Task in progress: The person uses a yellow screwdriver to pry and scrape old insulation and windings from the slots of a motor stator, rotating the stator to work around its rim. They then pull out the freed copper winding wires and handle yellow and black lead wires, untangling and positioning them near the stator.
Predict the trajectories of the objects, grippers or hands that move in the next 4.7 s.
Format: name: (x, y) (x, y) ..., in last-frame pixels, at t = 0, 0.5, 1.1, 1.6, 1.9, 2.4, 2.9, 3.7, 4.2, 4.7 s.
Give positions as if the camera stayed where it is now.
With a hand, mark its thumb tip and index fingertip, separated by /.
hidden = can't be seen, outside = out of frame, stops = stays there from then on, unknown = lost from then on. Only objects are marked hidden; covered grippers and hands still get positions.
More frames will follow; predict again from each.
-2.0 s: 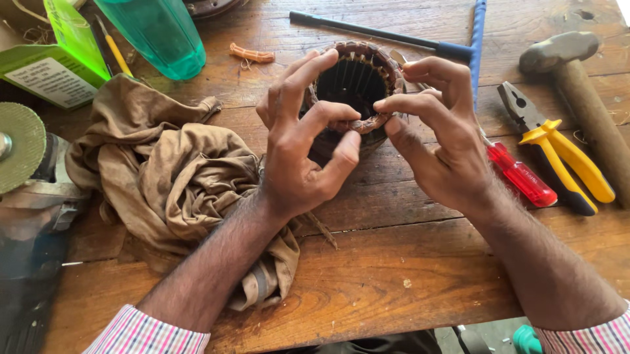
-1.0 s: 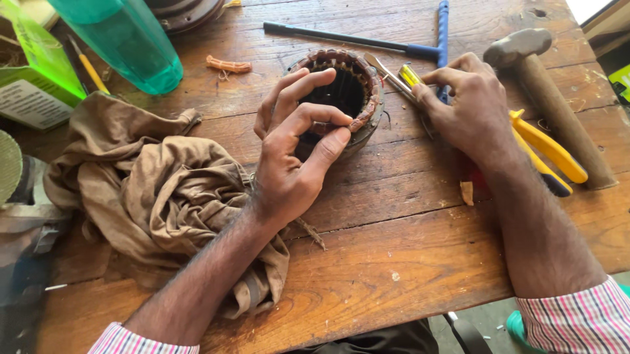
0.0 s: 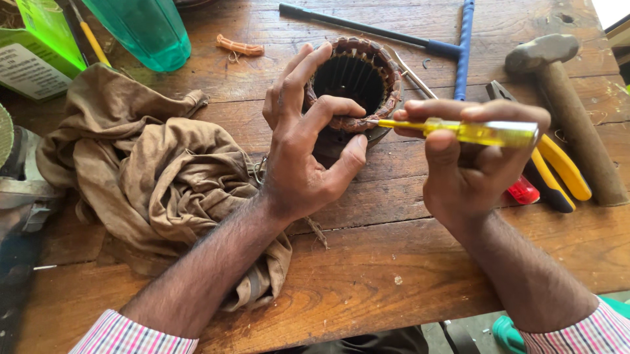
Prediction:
yellow screwdriver: (461, 130) (455, 134) (416, 116) (386, 103) (390, 102) (388, 98) (390, 102) (387, 100) (429, 77) (416, 98)
motor stator with copper windings: (350, 92) (347, 94) (348, 104) (350, 108) stops
left hand: (358, 145)/(355, 116) (348, 117)/(314, 65) (339, 118)/(306, 76) (345, 85)/(335, 44) (355, 82)/(334, 46) (352, 71)/(330, 59) (347, 80)/(331, 55) (345, 75)/outside (336, 75)/(327, 39) (335, 61)/(329, 61)
right hand: (442, 133)/(478, 113) (428, 131)/(471, 113) (397, 125)/(424, 107) (376, 113)/(388, 89) (374, 112)/(386, 88) (375, 116)/(386, 92) (375, 109)/(385, 95) (376, 111)/(382, 87) (420, 80)/(431, 75) (407, 95)/(428, 91)

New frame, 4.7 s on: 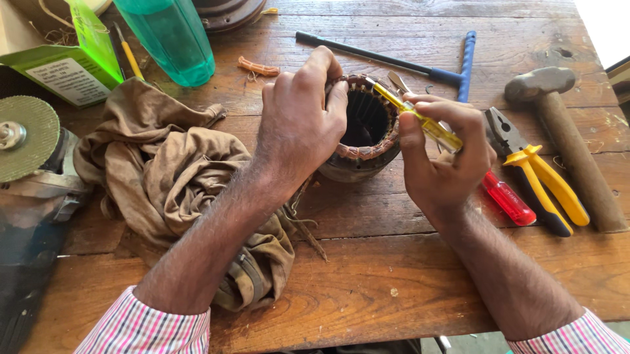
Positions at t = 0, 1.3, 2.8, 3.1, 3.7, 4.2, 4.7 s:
yellow screwdriver: (415, 116) (388, 118) (395, 107) (375, 119) (373, 127) (354, 112) (384, 119)
left hand: (344, 81)/(338, 81) (316, 49)/(336, 43) (337, 65)/(345, 71) (351, 119)/(320, 67) (354, 121)/(329, 73) (355, 114)/(328, 71) (351, 116)/(313, 79)
right hand: (408, 114)/(427, 110) (384, 124)/(400, 116) (393, 105)/(408, 97) (372, 119)/(380, 110) (367, 126)/(371, 113) (363, 128)/(365, 113) (380, 117)/(385, 110)

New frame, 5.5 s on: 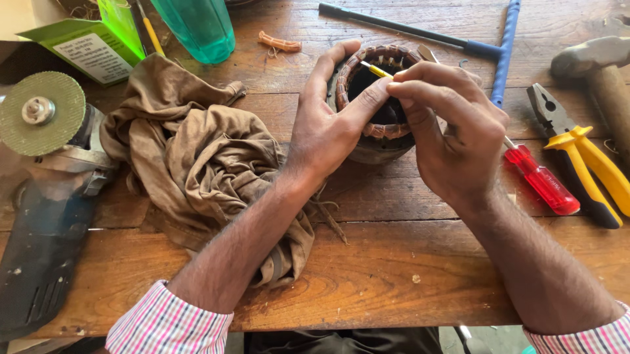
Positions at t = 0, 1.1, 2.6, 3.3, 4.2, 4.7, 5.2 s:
yellow screwdriver: (392, 79) (413, 87) (406, 99) (409, 100) (501, 20) (544, 30) (485, 71)
left hand: (382, 88)/(359, 45) (377, 93)/(359, 42) (384, 123)/(357, 41) (395, 125)/(359, 48) (406, 149)/(365, 56) (414, 142)/(398, 126) (416, 147)/(405, 131)
right hand: (396, 91)/(395, 81) (390, 89)/(401, 80) (377, 96)/(380, 81) (380, 93)/(386, 89) (480, 28)/outside (512, 23)/outside (476, 68)/(490, 57)

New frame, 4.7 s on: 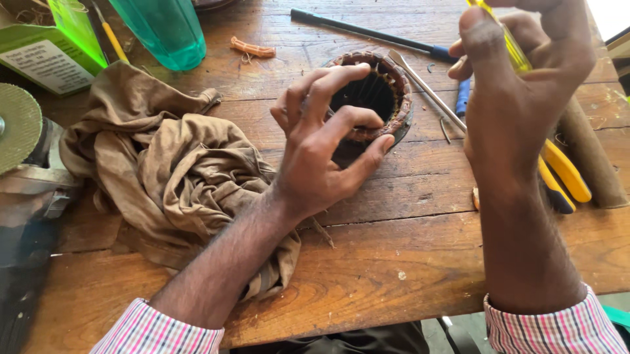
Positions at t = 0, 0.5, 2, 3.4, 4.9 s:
yellow screwdriver: (504, 35) (454, 73) (436, 77) (463, 87) (383, 115)
left hand: (392, 142)/(376, 126) (395, 146)/(383, 132) (392, 150)/(385, 122) (389, 144)/(353, 71) (387, 143)/(348, 90)
right hand: (476, 29)/(491, 1) (445, 71)/(457, 60) (438, 57)/(440, 48) (450, 84)/(463, 74) (379, 122)/(374, 107)

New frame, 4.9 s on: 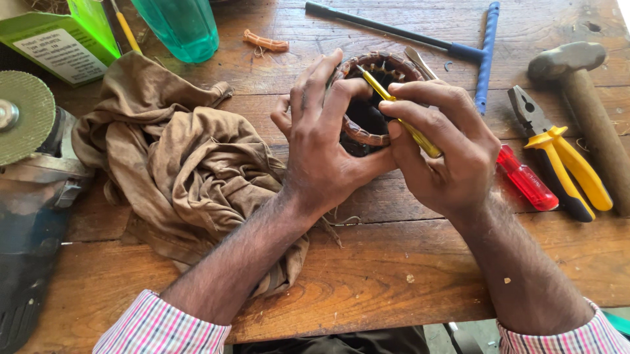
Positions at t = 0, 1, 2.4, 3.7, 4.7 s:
yellow screwdriver: (400, 113) (400, 114) (535, 79) (476, 48) (447, 54)
left hand: (402, 142)/(364, 87) (406, 150)/(366, 74) (409, 148)/(352, 67) (407, 147)/(352, 85) (407, 149)/(353, 85)
right hand: (396, 121)/(391, 105) (395, 121)/(372, 106) (524, 77)/(513, 71) (477, 24)/outside (440, 33)/(431, 48)

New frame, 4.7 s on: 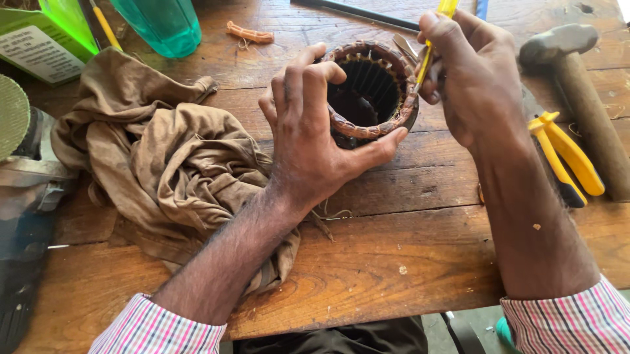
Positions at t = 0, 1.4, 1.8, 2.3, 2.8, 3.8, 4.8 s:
yellow screwdriver: (435, 37) (433, 80) (449, 72) (525, 48) (498, 69) (527, 80) (526, 68)
right hand: (427, 15)/(419, 32) (416, 109)/(417, 88) (430, 89)/(442, 87) (500, 74)/(510, 37) (456, 73)/(509, 43) (552, 75)/(520, 49) (495, 55)/(486, 48)

